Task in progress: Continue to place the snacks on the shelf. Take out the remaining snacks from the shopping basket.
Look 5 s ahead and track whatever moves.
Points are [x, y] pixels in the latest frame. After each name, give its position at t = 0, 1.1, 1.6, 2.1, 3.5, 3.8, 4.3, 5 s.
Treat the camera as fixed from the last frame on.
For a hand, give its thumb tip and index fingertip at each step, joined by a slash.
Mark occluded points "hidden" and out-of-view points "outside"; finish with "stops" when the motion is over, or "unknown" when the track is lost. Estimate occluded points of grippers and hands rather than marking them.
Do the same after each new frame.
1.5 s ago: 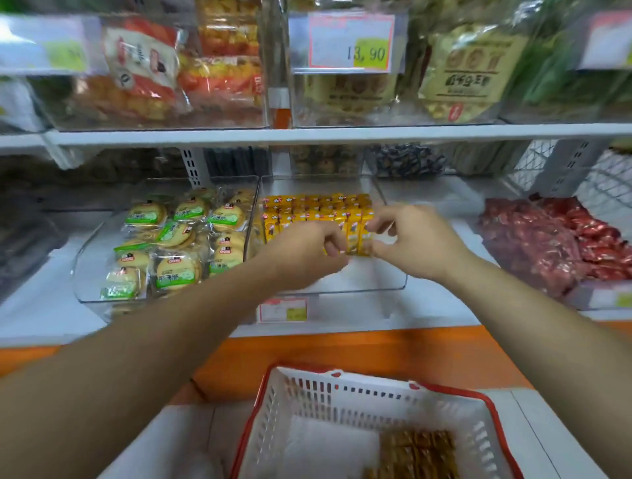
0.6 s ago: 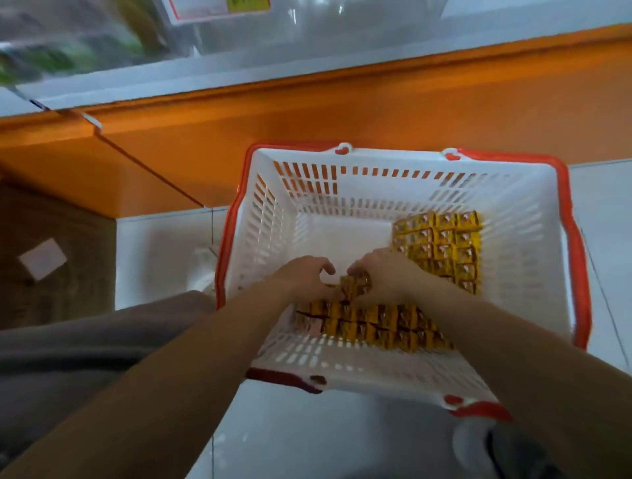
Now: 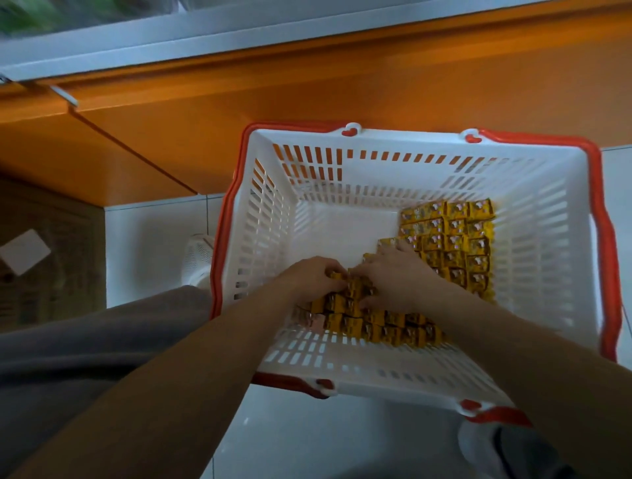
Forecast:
yellow snack packet: hidden [363, 270] [352, 275] [434, 228] outside hidden hidden hidden
left hand: [347, 281]/[349, 277] [328, 264]/[330, 257] [328, 261]/[327, 248] [379, 181]/[389, 173] unknown
right hand: [354, 304]/[348, 272] [367, 286]/[365, 250] [363, 288]/[353, 260] [452, 235]/[421, 190] unknown

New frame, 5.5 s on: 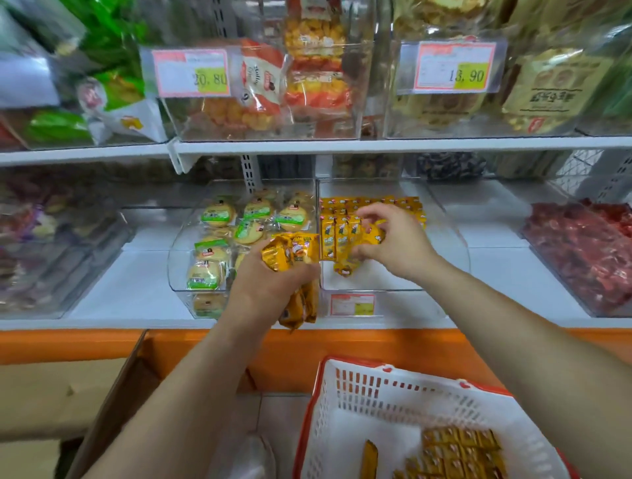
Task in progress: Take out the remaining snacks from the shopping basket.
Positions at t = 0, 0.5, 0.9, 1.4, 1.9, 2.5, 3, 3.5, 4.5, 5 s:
yellow snack packet: [357, 247] [329, 239] stops
yellow snack packet: [308, 277] [290, 275] [310, 273] [393, 283] [377, 247] [344, 251] stops
yellow snack packet: [294, 281] [276, 281] [295, 278] [347, 283] [320, 275] [313, 275] [365, 286] [433, 283] [359, 244] [355, 245]
yellow snack packet: [278, 260] [264, 265] [277, 260] [318, 265] [295, 261] [296, 268] [342, 288] [358, 297] [319, 298] [333, 293]
left hand: [317, 265]/[304, 255] [299, 265]/[282, 246] [322, 257]/[302, 255] [367, 270]/[359, 270] [331, 262]/[326, 259] [323, 263]/[317, 257] [375, 283]/[373, 276] [404, 281]/[394, 269] [334, 281]/[326, 258] [352, 278]/[332, 258]
right hand: [348, 253]/[353, 217] [324, 244]/[325, 220] [343, 246]/[339, 237] [397, 288]/[391, 264] [373, 245]/[384, 221] [340, 245]/[341, 226] [391, 282]/[383, 259] [447, 281]/[452, 265] [356, 244]/[360, 224] [378, 247]/[380, 237]

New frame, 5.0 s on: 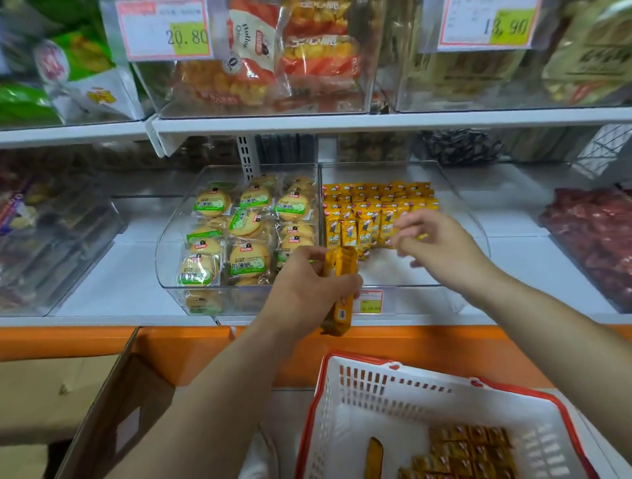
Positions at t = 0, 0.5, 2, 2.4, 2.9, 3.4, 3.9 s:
yellow snack packet: [340, 288] [427, 292] [384, 232] [377, 235] [373, 231] stops
left hand: [362, 275]/[339, 252] [463, 310]/[437, 283] [346, 273]/[317, 249] [348, 278]/[317, 252] [398, 331]/[397, 320] [386, 465]/[369, 450] [386, 478]/[367, 449]
right hand: [391, 239]/[393, 228] [451, 287]/[444, 271] [387, 230]/[389, 212] [382, 227]/[390, 207] [455, 338]/[457, 331] [431, 462]/[426, 436] outside/[414, 473]

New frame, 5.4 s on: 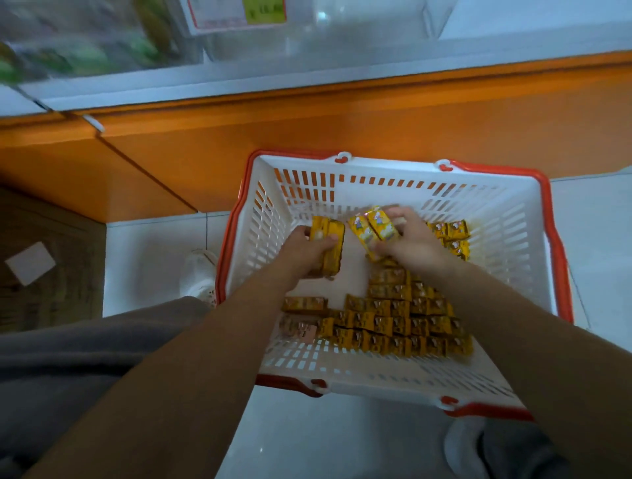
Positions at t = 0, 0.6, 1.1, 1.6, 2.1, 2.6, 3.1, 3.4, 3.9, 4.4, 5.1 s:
yellow snack packet: [319, 244] [323, 42] outside outside outside outside outside outside outside outside outside
yellow snack packet: [382, 227] [624, 50] outside outside outside outside outside outside stops
yellow snack packet: [364, 232] [472, 83] outside outside outside outside outside outside outside outside outside
yellow snack packet: [335, 247] [410, 61] outside outside outside outside outside outside outside outside outside
left hand: [336, 233]/[319, 231] [436, 0]/[443, 30] outside outside unknown
right hand: [366, 242]/[379, 215] [579, 78]/[493, 38] unknown

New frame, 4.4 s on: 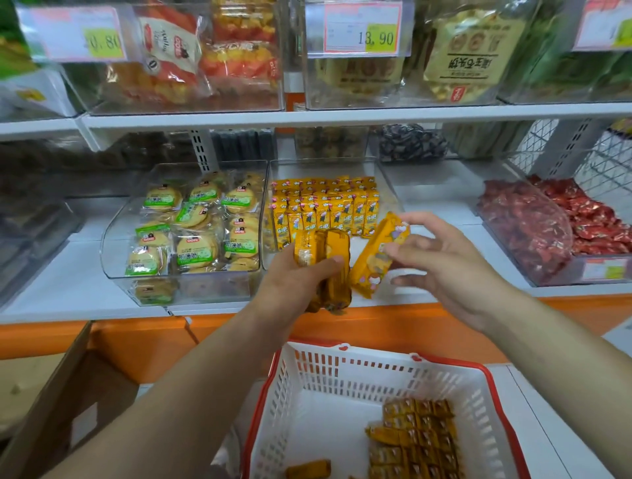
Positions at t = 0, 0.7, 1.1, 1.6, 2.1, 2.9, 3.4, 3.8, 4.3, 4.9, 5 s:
yellow snack packet: [308, 259] [265, 244] [274, 246] [348, 280] [370, 289] [329, 263] [320, 256] [309, 251] [314, 253] [377, 269] [385, 273]
yellow snack packet: [378, 255] [354, 217] [350, 220] stops
yellow snack packet: [337, 269] [291, 254] [300, 256] [378, 285] [415, 287] [395, 276] [391, 259] [370, 215] [368, 220] stops
left hand: [341, 256]/[336, 252] [289, 232]/[285, 231] [298, 237]/[291, 233] [376, 282]/[378, 262] [403, 287]/[401, 268] [371, 270]/[355, 250] [332, 254]/[334, 244] [325, 249]/[311, 225] [333, 250]/[312, 226] [401, 292]/[379, 248] [409, 296]/[389, 252]
right hand: [386, 249]/[390, 221] [353, 210]/[350, 197] [349, 207]/[352, 184] [383, 260]/[371, 243] [408, 249]/[430, 252] [401, 283]/[409, 265] [384, 255]/[378, 219] [372, 210]/[376, 193] [374, 212]/[369, 195] [379, 247]/[390, 254] [386, 258]/[397, 258]

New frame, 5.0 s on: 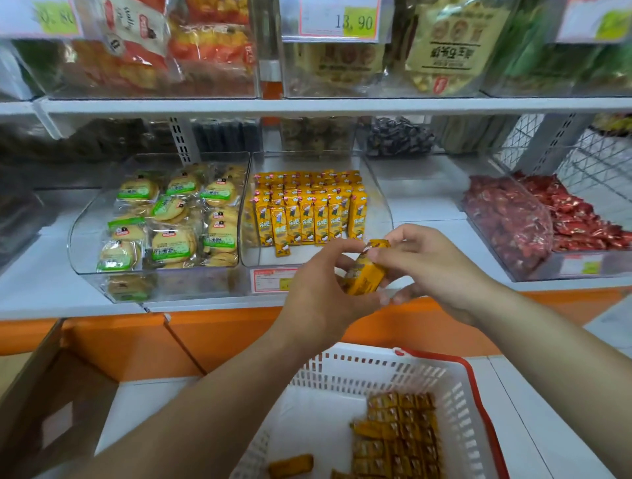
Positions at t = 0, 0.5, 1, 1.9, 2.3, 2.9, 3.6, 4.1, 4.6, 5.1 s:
yellow snack packet: [366, 270] [353, 275] [377, 258] [353, 218] [355, 220] [359, 217] hidden hidden hidden hidden
bunch of yellow snack packets: hidden hidden hidden hidden hidden [374, 427] [361, 437] [359, 443] [360, 437] [365, 415]
yellow snack packet: hidden hidden hidden hidden hidden hidden [354, 468] outside [353, 470] [350, 452]
left hand: [389, 293]/[370, 248] [356, 250]/[347, 240] [361, 223]/[353, 213] [336, 216]/[335, 179] [341, 205]/[333, 175] [333, 397]/[330, 387] outside/[354, 465] outside/[357, 472] outside/[358, 457] [361, 469]/[356, 442]
right hand: [367, 254]/[379, 254] [369, 280]/[370, 286] [389, 249]/[386, 225] [345, 202]/[345, 188] [344, 200]/[346, 186] [368, 387]/[370, 385] [364, 455]/[365, 426] [365, 466]/[362, 428] [364, 452]/[364, 423] [366, 419]/[367, 396]

